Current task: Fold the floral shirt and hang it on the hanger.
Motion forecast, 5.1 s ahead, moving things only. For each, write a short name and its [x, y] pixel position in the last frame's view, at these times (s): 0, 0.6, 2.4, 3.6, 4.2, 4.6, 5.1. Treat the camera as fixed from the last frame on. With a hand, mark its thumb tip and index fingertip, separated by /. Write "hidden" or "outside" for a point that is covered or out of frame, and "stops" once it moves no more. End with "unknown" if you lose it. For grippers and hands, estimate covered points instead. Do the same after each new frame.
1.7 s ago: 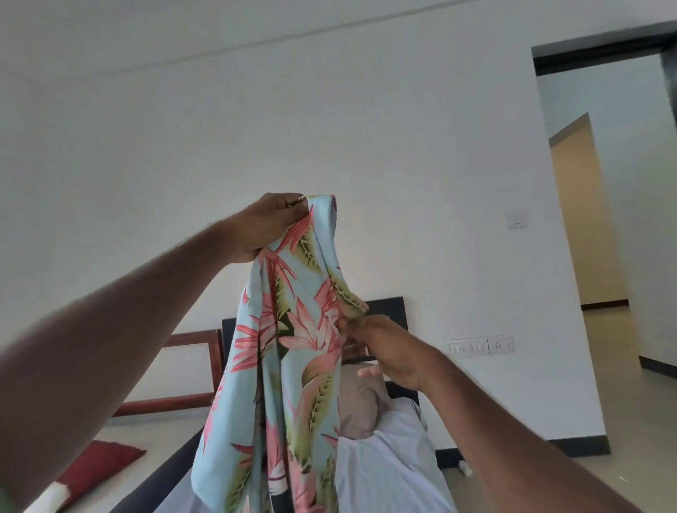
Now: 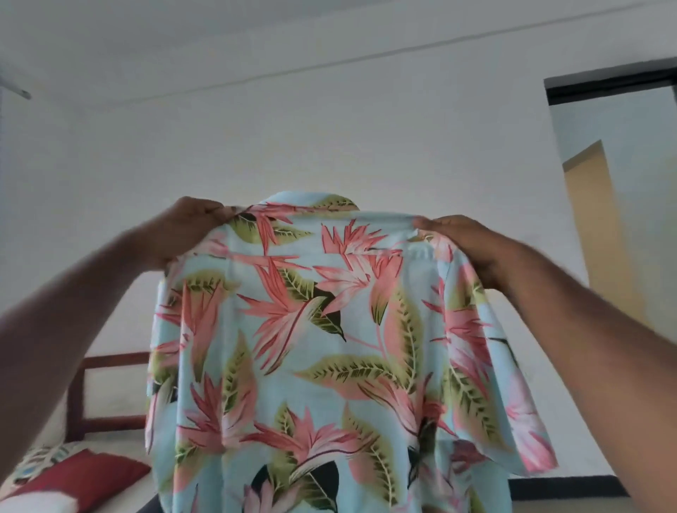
light blue floral shirt: [328, 365] outside outside outside outside outside outside
left hand: [240, 214]/[235, 237] [270, 482]/[270, 498] outside outside outside outside outside
right hand: [411, 221]/[414, 244] [429, 483]/[430, 495] outside outside outside outside outside

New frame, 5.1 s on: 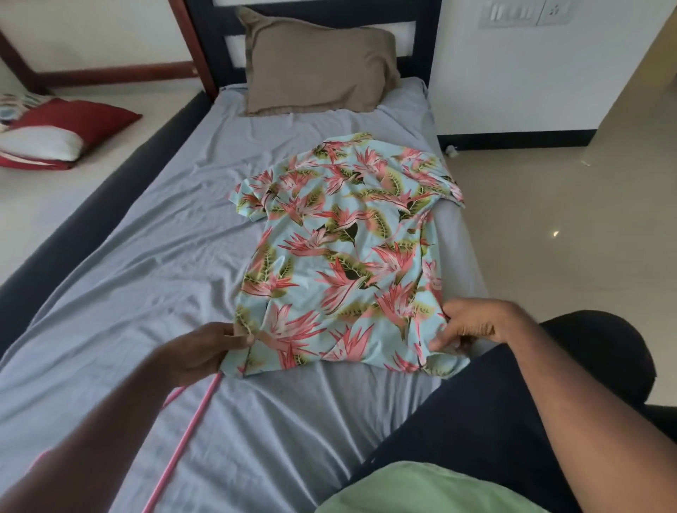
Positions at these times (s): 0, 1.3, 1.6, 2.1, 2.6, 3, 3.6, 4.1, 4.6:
light blue floral shirt: [344, 259] [337, 268] [339, 259] [340, 253] [339, 251] [340, 253] [340, 262] [342, 262] [351, 277]
left hand: [258, 341]/[266, 344] [346, 378]/[349, 366] [315, 293]/[321, 279] [384, 349]/[375, 319] [375, 319]/[370, 327] [400, 405]/[386, 358] [328, 345]/[308, 332] [304, 347]/[301, 346] [284, 346]/[277, 349]
right hand: [431, 355]/[427, 344] [392, 377]/[405, 360] [389, 368]/[408, 360] [418, 365]/[413, 365] [419, 322]/[410, 324] [415, 331]/[409, 329] [398, 355]/[415, 337] [474, 350]/[461, 348] [508, 358]/[499, 358]

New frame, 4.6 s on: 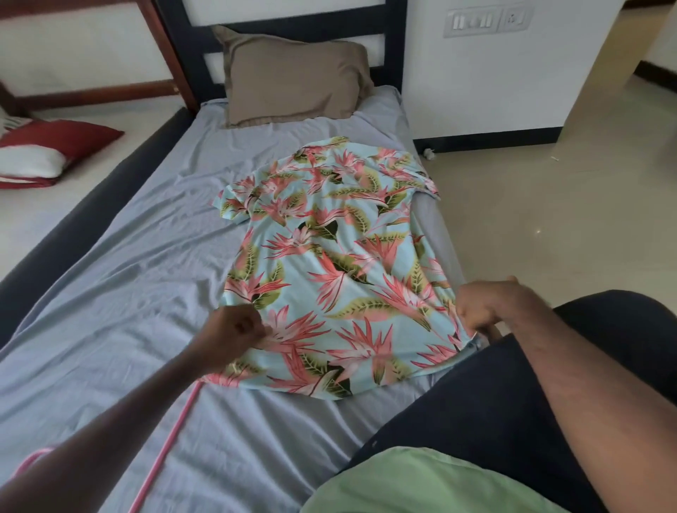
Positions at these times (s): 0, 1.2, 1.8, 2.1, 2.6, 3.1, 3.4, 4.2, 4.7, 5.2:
light blue floral shirt: [330, 264] [327, 270] [326, 268] [326, 272] [338, 249] [344, 229] [351, 226] [332, 226] stops
left hand: [267, 332]/[260, 335] [208, 374]/[201, 386] [204, 359]/[189, 367] [237, 301]/[210, 321] [366, 226]/[359, 216] [402, 189]/[406, 177] [420, 184]/[418, 172] [415, 210]/[417, 212] [424, 248]/[428, 252] [430, 225]/[421, 228]
right hand: [481, 327]/[473, 328] [488, 348]/[488, 338] [463, 313]/[469, 316] [427, 264]/[451, 276] [456, 231]/[461, 239] [423, 185]/[430, 184] [456, 164]/[457, 166] [421, 199]/[425, 208] [433, 230]/[438, 233] [444, 200]/[439, 209]

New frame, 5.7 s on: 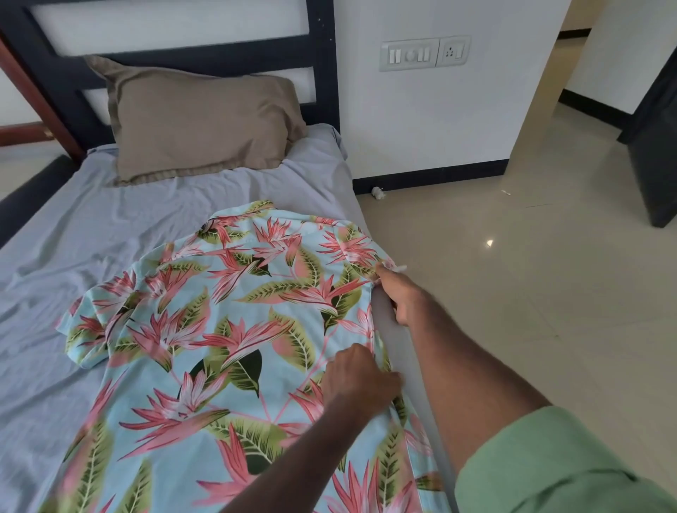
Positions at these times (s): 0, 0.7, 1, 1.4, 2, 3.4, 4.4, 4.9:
light blue floral shirt: [243, 365] [220, 364] [211, 376] [213, 437] [181, 473] [223, 394] [237, 338] [254, 357]
left hand: [392, 375]/[370, 378] [318, 374]/[321, 380] [308, 382]/[309, 387] [310, 377]/[311, 390] [311, 406]/[317, 401] [75, 392]/[71, 406] [113, 399]/[110, 405] [233, 363]/[222, 369]
right hand: [371, 261]/[368, 282] [280, 216]/[276, 199] [247, 294]/[242, 291] outside/[380, 473] outside [129, 344]/[118, 354] [98, 297]/[97, 277] [276, 284]/[275, 265]

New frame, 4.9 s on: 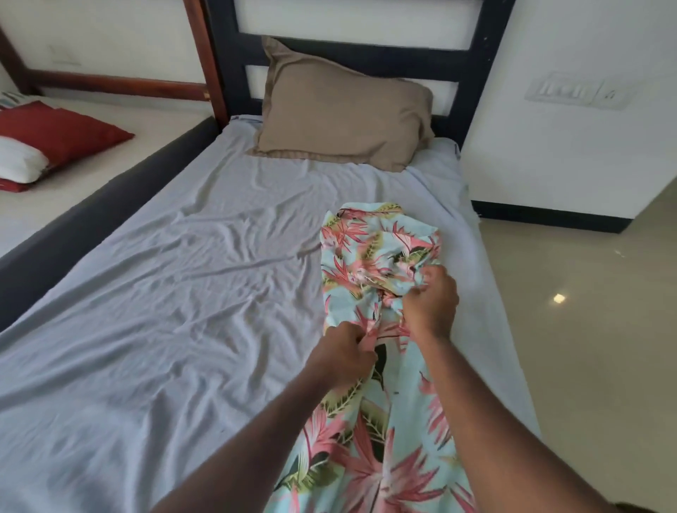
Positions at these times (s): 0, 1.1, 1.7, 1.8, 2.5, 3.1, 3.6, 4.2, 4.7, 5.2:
light blue floral shirt: [381, 354] [393, 475] [399, 507] [402, 509] [397, 482] [394, 465] [396, 360] [397, 361] [396, 352] [394, 352]
left hand: [368, 355]/[361, 358] outside outside outside outside outside [326, 446]/[330, 457] [353, 453]/[364, 444] [381, 348]/[379, 334] [355, 368]/[339, 347]
right hand: [416, 293]/[418, 275] outside/[413, 484] outside outside outside outside [433, 449]/[431, 436] [440, 429]/[443, 392] [442, 418]/[441, 409] [458, 384]/[458, 387]

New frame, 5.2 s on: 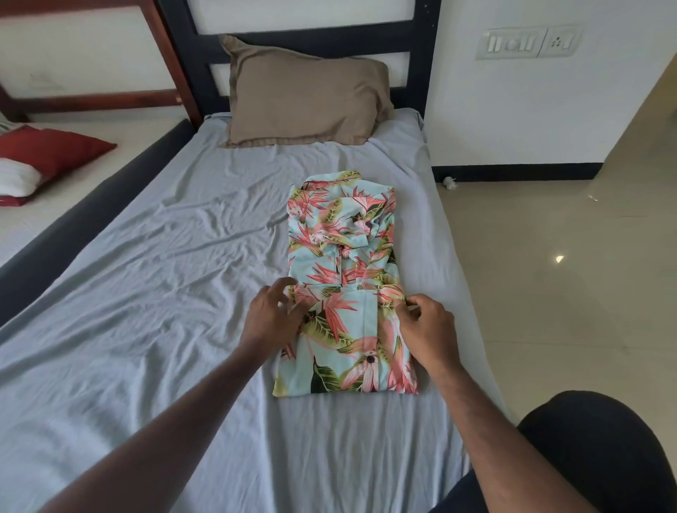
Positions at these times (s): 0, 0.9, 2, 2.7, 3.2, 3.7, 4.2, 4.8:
light blue floral shirt: [343, 282] [343, 279] [340, 280] [342, 282] [342, 280] [340, 278] [343, 257] [342, 245]
left hand: [310, 298]/[298, 286] [279, 285]/[277, 296] [298, 380]/[308, 345] [312, 301]/[289, 299] [310, 304]/[308, 301] [315, 298]/[314, 285] [317, 233]/[316, 219] [318, 186]/[299, 174]
right hand: [398, 301]/[402, 306] [394, 284]/[409, 308] [405, 370]/[377, 329] [383, 294]/[397, 284] [383, 288]/[382, 286] [373, 298]/[382, 269] [373, 243]/[378, 212] [369, 197]/[372, 178]

